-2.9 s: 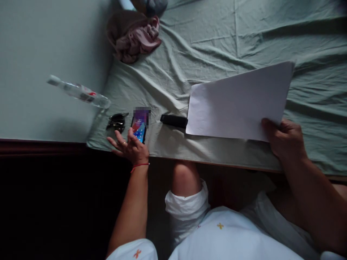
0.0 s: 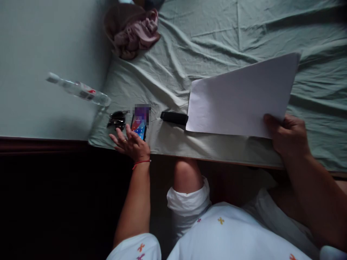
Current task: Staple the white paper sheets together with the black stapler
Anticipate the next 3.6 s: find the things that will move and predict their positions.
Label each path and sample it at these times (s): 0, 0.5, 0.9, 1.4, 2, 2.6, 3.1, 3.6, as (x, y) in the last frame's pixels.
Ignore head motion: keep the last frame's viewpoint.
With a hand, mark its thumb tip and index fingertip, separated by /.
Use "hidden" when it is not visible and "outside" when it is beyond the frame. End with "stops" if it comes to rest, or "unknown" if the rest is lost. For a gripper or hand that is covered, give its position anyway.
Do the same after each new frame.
left hand: (133, 133)/(127, 125) (132, 134)/(122, 126) (126, 139)/(124, 130) (131, 150)/(130, 141) (136, 147)/(130, 139) (137, 146)/(130, 138) (138, 146)/(127, 139) (138, 146)/(126, 139)

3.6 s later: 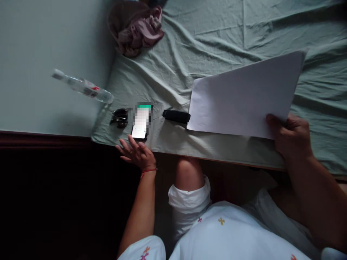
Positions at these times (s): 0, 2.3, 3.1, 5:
left hand: (140, 144)/(129, 136) (140, 144)/(131, 136) (140, 145)/(130, 137) (131, 133)/(133, 126)

